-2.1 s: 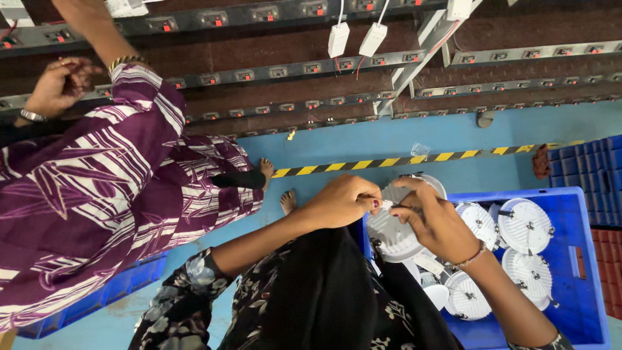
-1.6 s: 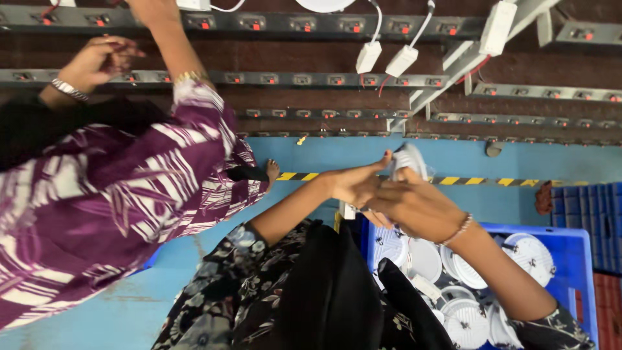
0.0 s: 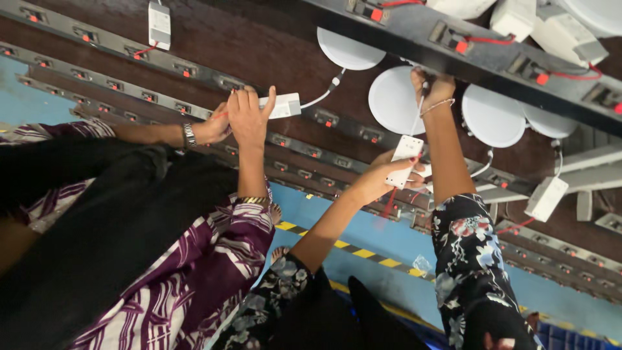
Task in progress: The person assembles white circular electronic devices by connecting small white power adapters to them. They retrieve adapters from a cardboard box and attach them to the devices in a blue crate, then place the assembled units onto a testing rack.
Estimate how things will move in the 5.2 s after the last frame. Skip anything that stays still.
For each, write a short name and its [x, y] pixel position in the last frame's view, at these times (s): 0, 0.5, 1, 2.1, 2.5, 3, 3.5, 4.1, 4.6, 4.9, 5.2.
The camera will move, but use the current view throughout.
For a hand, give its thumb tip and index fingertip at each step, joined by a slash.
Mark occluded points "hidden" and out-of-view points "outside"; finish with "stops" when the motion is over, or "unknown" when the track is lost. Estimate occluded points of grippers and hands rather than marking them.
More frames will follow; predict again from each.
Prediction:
round white LED panel light: [400, 100] [398, 104] [371, 89] stops
white power adapter with red wires: [404, 161] [368, 136] [333, 118] [351, 138] [359, 147] stops
left hand: [301, 103]/[308, 78] [290, 113]/[299, 92] [313, 127]/[299, 112] [371, 278]/[368, 261] [382, 275]/[382, 260] [381, 287]/[383, 277] outside outside outside outside outside
right hand: [444, 40]/[422, 48] [415, 60]/[415, 55] outside outside outside outside outside outside outside outside outside

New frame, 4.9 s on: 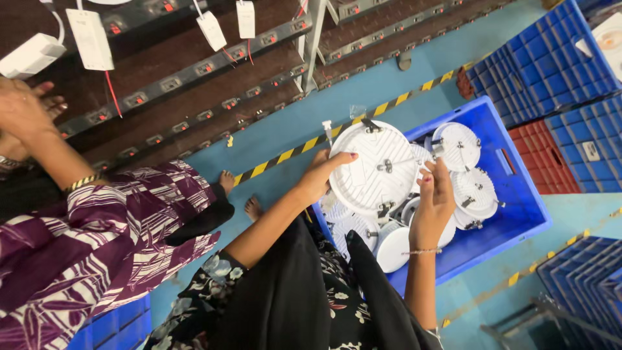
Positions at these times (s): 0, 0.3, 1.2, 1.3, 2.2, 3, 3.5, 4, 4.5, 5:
round white LED panel light: [371, 167] [379, 177] [368, 202] [369, 201] [355, 203] [357, 202] [356, 203] [350, 202] [366, 149] [357, 111]
white power adapter with red wires: [335, 206] [318, 202] hidden hidden hidden hidden hidden hidden [336, 211] [295, 212]
left hand: [352, 158]/[360, 155] [353, 159]/[353, 163] [339, 197]/[342, 203] [338, 199]/[340, 205] [332, 198]/[332, 208] [333, 195]/[332, 207] [334, 196]/[333, 204] [328, 187]/[329, 191] [324, 148]/[355, 173] [317, 122]/[334, 105]
right hand: [429, 178]/[438, 161] [435, 156]/[428, 147] [384, 197]/[375, 201] [383, 198]/[375, 203] [372, 192]/[363, 199] [371, 191]/[364, 200] [367, 192]/[363, 204] [354, 190]/[355, 200] [357, 179]/[354, 173] [352, 184]/[350, 173]

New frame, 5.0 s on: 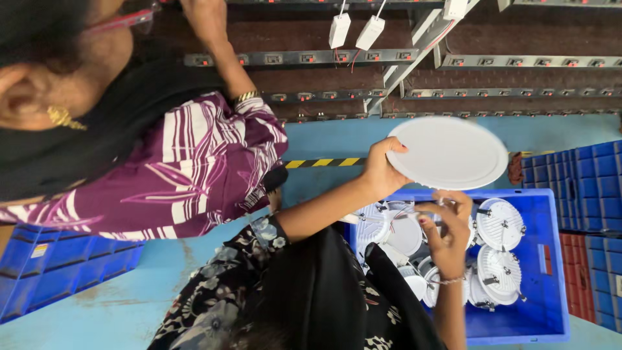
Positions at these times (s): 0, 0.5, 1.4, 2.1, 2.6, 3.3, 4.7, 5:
round white LED panel light: [447, 153] [411, 75] outside outside outside hidden hidden hidden
white power adapter with red wires: [350, 218] [394, 195] outside outside outside outside hidden hidden
left hand: [402, 146]/[421, 138] [378, 103]/[366, 72] [315, 51]/[298, 41] [301, 64]/[291, 54] [318, 81]/[308, 72] [298, 256]/[308, 244] outside outside
right hand: [418, 216]/[421, 205] [452, 156]/[415, 158] outside outside [427, 128]/[415, 128] [354, 192]/[353, 196] outside outside

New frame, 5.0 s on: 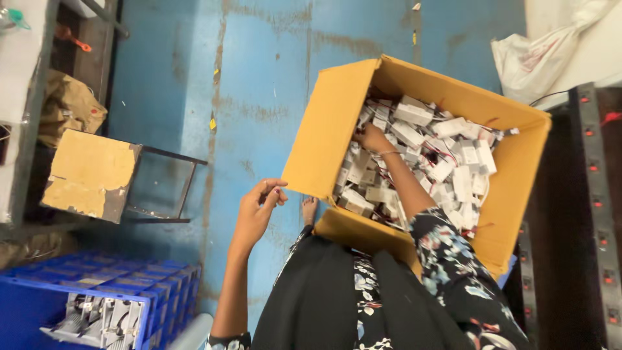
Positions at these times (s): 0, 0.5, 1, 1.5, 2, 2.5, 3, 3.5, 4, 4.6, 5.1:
bunch of white power adapters: hidden [365, 149] [372, 150] [386, 173] [374, 160] [375, 159] [388, 178] [382, 173] [383, 167] [383, 166] [385, 162]
left hand: [278, 190]/[284, 186] [358, 155]/[356, 126] [372, 156]/[379, 153] [383, 169]/[395, 159] [378, 156]/[382, 158] [379, 154]/[383, 154] [393, 179]/[396, 165] [380, 172]/[391, 161] [382, 167]/[388, 160] [382, 166]/[387, 160] [384, 160]/[389, 152]
right hand: [343, 133]/[353, 130] [362, 145]/[363, 142] [409, 184]/[409, 166] [391, 174]/[393, 170] [408, 239]/[410, 234] [421, 190]/[420, 195] [409, 173]/[404, 175] [375, 186]/[373, 185] [443, 199]/[487, 193] [443, 201]/[450, 207] [465, 197]/[457, 204]

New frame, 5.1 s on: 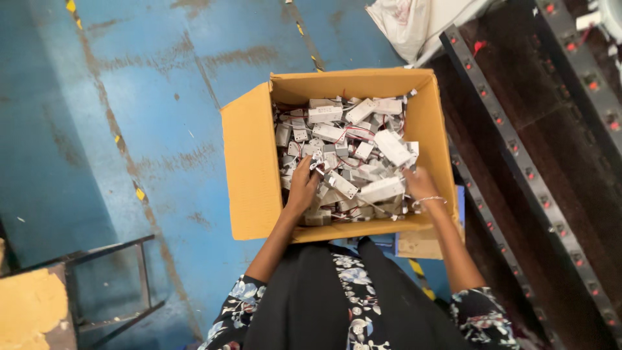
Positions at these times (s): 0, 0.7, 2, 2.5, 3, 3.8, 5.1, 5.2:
bunch of white power adapters: [321, 170] [304, 167] outside outside outside outside stops
bunch of white power adapters: [389, 170] [397, 160] outside outside outside outside stops
left hand: [319, 169]/[320, 160] [317, 164]/[319, 162] outside outside outside outside outside outside
right hand: [401, 166]/[399, 175] [425, 172]/[413, 180] outside outside outside outside outside outside

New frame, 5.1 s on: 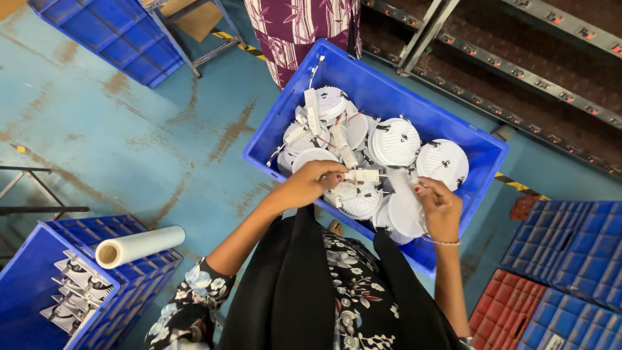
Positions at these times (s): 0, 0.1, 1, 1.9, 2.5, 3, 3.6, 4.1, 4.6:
round white LED panel light: [405, 202] [389, 201] [362, 203] [364, 203] [369, 215] [419, 178] [430, 175] [426, 202] [406, 222]
white power adapter with red wires: [364, 176] [356, 180] [320, 176] [328, 183] hidden hidden hidden [396, 180] [371, 209]
left hand: [338, 182]/[346, 173] [346, 185]/[356, 181] [340, 184]/[351, 172] [343, 189]/[350, 178] [365, 183]/[374, 178] [435, 156]/[444, 157] [464, 139]/[474, 139] [405, 166]/[400, 171] [378, 209]/[381, 205]
right hand: [418, 188]/[418, 178] [403, 194]/[404, 179] [368, 197]/[371, 179] [367, 199]/[368, 182] [383, 196]/[385, 180] [407, 221]/[437, 171] [460, 203]/[450, 180] [456, 194]/[451, 196] [432, 215]/[417, 222]

